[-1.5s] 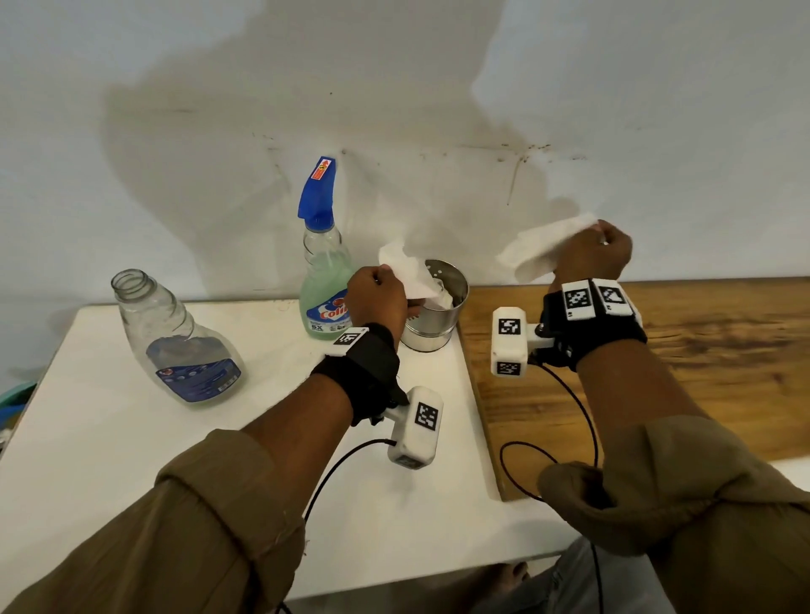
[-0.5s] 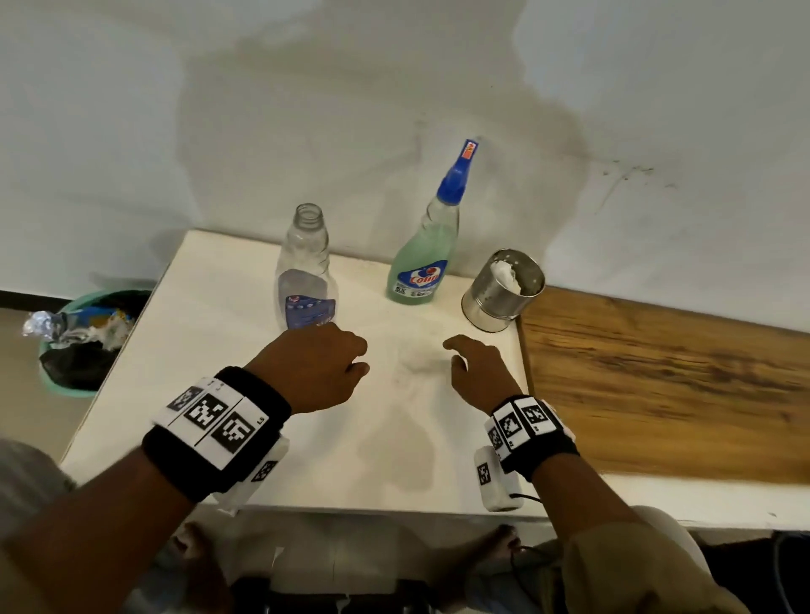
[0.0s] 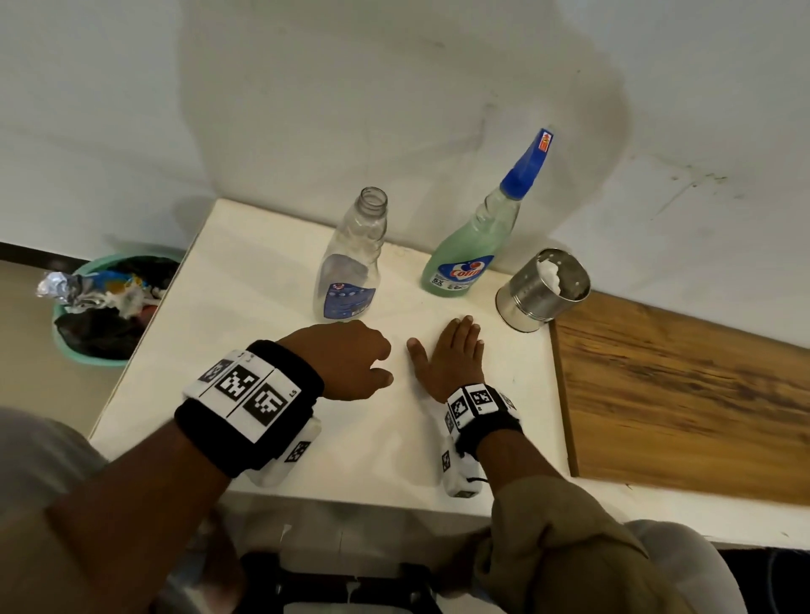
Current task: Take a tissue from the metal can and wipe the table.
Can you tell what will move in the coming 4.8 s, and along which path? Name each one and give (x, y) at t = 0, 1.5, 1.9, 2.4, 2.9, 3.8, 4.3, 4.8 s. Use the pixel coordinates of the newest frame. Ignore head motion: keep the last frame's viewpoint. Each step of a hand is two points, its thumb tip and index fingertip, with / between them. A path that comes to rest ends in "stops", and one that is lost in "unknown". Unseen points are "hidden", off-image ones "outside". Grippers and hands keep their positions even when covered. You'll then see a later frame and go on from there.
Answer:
left hand: (396, 372)/(391, 352) (381, 372)/(373, 367) (382, 373)/(372, 357) (367, 349)/(364, 341) (341, 336)/(354, 333) (349, 345)/(355, 342) (350, 343)/(354, 340) (338, 336)/(346, 338)
right hand: (410, 344)/(456, 323) (366, 361)/(394, 324) (377, 411)/(395, 363) (364, 380)/(418, 354) (347, 403)/(367, 350) (359, 431)/(352, 373) (435, 363)/(471, 339) (271, 454)/(284, 388)

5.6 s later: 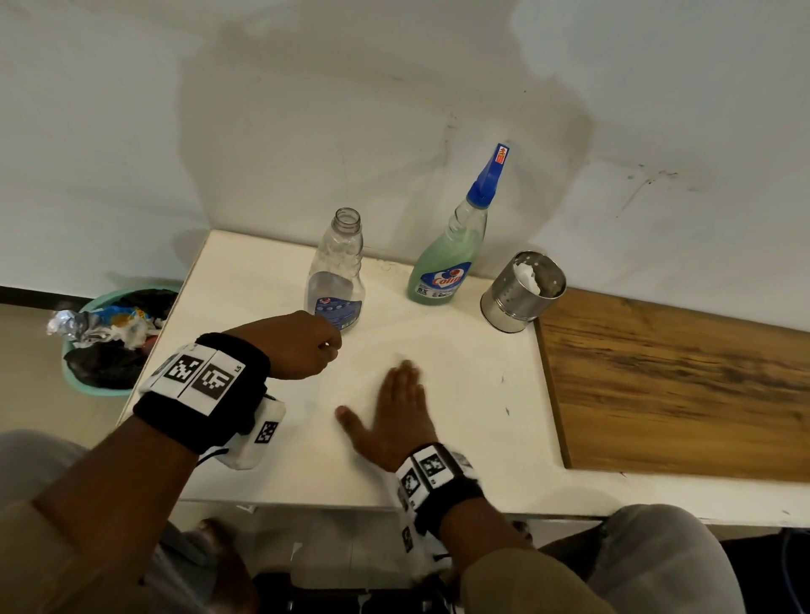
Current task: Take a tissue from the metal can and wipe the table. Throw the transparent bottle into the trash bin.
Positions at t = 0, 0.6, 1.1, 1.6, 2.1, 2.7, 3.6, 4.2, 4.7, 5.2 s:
white tissue: hidden (353, 401) (460, 357) hidden hidden hidden (411, 385) (253, 336) (90, 261) (85, 239)
left hand: (331, 348)/(338, 349) (339, 351)/(338, 347) (343, 352)/(338, 345) (343, 351)/(338, 342) (341, 349)/(335, 342) (331, 353)/(336, 347) (415, 403)/(418, 385) (248, 339)/(253, 325) (104, 270)/(98, 258) (98, 249)/(77, 240)
right hand: (336, 413)/(390, 371) (369, 434)/(355, 428) (475, 369)/(468, 366) (311, 425)/(312, 426) (473, 375)/(466, 370) (341, 403)/(335, 402) (418, 391)/(413, 383) (342, 433)/(334, 413) (345, 439)/(334, 432) (351, 438)/(338, 430)

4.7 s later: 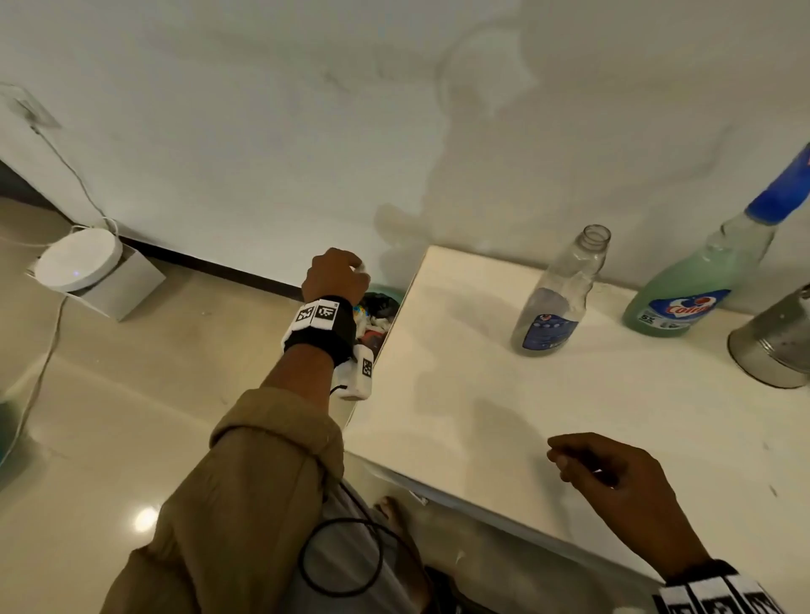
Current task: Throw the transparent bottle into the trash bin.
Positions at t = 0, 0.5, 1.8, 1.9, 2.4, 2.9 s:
white tissue: (359, 267) (354, 250) hidden hidden hidden hidden
transparent bottle with blue label: (561, 295) (561, 295) (490, 265) (429, 227) (345, 274) (358, 298)
left hand: (368, 274)/(363, 264) (362, 258)/(348, 250) (500, 254)/(482, 231) (426, 211)/(406, 198) (347, 249)/(325, 252) (341, 283)/(330, 292)
right hand: (561, 462)/(551, 451) (563, 463)/(550, 451) (482, 242)/(495, 183) (484, 214)/(496, 152) (588, 330)/(576, 307) (582, 348)/(575, 340)

